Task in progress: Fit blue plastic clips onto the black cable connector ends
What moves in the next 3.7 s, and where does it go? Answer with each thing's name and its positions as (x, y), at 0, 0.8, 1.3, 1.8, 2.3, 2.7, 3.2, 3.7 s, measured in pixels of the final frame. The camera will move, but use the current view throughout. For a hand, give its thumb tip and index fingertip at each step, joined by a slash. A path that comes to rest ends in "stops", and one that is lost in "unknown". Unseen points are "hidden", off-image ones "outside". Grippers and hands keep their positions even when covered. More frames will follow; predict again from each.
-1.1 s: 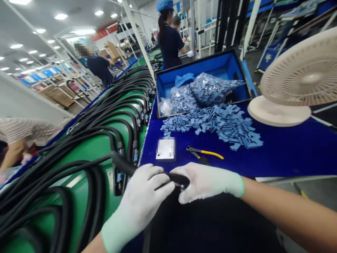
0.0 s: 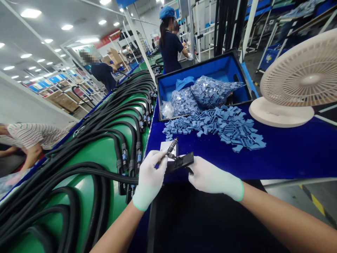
black corrugated hose with connector: (126, 180) (130, 175) (131, 176) (135, 179) (135, 189) (128, 151) (132, 122) (135, 123)
yellow and black pliers: (178, 159) (185, 156) (183, 163) (210, 157) stops
blue plastic clip: hidden hidden hidden hidden hidden hidden (198, 135) (162, 146)
left hand: (166, 157)/(170, 152) (178, 146)/(179, 140) (175, 148)/(176, 140) (184, 167)/(190, 160) (183, 170)/(179, 150) (147, 151)/(148, 147) (155, 131)/(153, 128) (156, 134)/(155, 131)
right hand: (191, 171)/(183, 173) (191, 169)/(185, 165) (194, 168)/(191, 170) (191, 175)/(187, 157) (189, 176)/(187, 163) (192, 159)/(186, 153) (200, 138)/(198, 134) (160, 151)/(165, 152)

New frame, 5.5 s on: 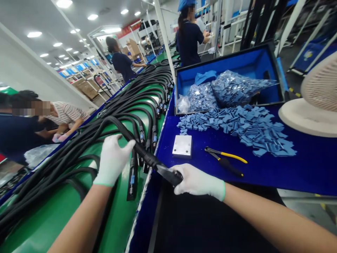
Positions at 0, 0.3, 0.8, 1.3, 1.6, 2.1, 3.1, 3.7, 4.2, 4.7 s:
black corrugated hose with connector: (138, 148) (144, 163) (144, 156) (146, 154) (147, 154) (153, 146) (149, 164) (159, 145) (148, 115) (161, 111)
yellow and black pliers: (222, 158) (222, 158) (210, 154) (201, 156) (195, 158) (196, 158) (238, 148) stops
left hand: (146, 147)/(140, 139) (182, 175)/(187, 170) (182, 154)/(181, 149) (185, 152)/(185, 147) (185, 151)/(187, 146) (189, 144)/(192, 137) (197, 164)/(204, 162) (193, 161)/(192, 162) (170, 125)/(168, 123) (177, 123)/(174, 121)
right hand: (177, 196)/(172, 184) (200, 184)/(198, 175) (219, 162)/(217, 163) unknown

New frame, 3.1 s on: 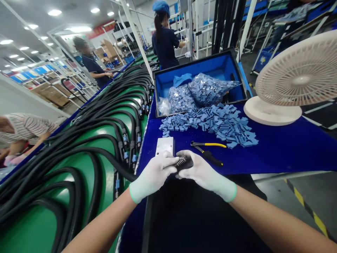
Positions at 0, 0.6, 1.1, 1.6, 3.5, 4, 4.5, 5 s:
black corrugated hose with connector: (127, 175) (138, 153) (121, 124) (138, 117) (109, 184) stops
black corrugated hose with connector: hidden hidden hidden hidden (80, 165) (122, 181) (122, 173) (124, 171)
yellow and black pliers: (206, 149) (206, 149) (206, 149) (206, 149) (206, 149) (206, 149) (178, 153) (174, 155)
blue plastic clip: hidden hidden hidden (177, 134) (108, 200) stops
left hand: (177, 166)/(183, 163) (172, 165)/(172, 165) (147, 131)/(145, 129) (155, 128)/(153, 126) (71, 155)/(76, 148) (163, 174)/(168, 169) (164, 153)/(164, 148) (167, 153)/(167, 146)
right hand: (181, 177)/(177, 157) (182, 168)/(185, 155) (179, 131)/(182, 130) (178, 140)/(175, 136) (135, 225)/(124, 191) (190, 170)/(191, 163) (196, 165)/(187, 165) (187, 167)/(180, 167)

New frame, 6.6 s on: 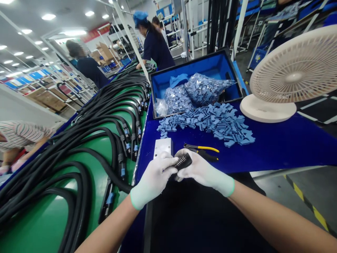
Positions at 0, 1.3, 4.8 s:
black corrugated hose with connector: (123, 186) (128, 120) hidden
left hand: (174, 167)/(181, 165) (150, 129)/(148, 127) (168, 173)/(170, 166)
right hand: (180, 177)/(178, 159) (188, 131)/(189, 128) (201, 160)/(207, 150)

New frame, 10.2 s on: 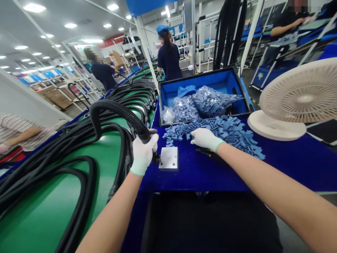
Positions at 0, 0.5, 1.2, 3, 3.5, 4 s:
black corrugated hose with connector: (136, 123) (145, 122) (141, 123) hidden hidden hidden
black corrugated hose with connector: hidden hidden hidden (77, 172) (111, 186) (134, 196)
blue plastic clip: hidden (176, 143) (156, 151) hidden hidden hidden
right hand: (192, 141)/(194, 139) (174, 148)/(173, 146) (156, 159)/(165, 157) outside/(109, 231) unknown

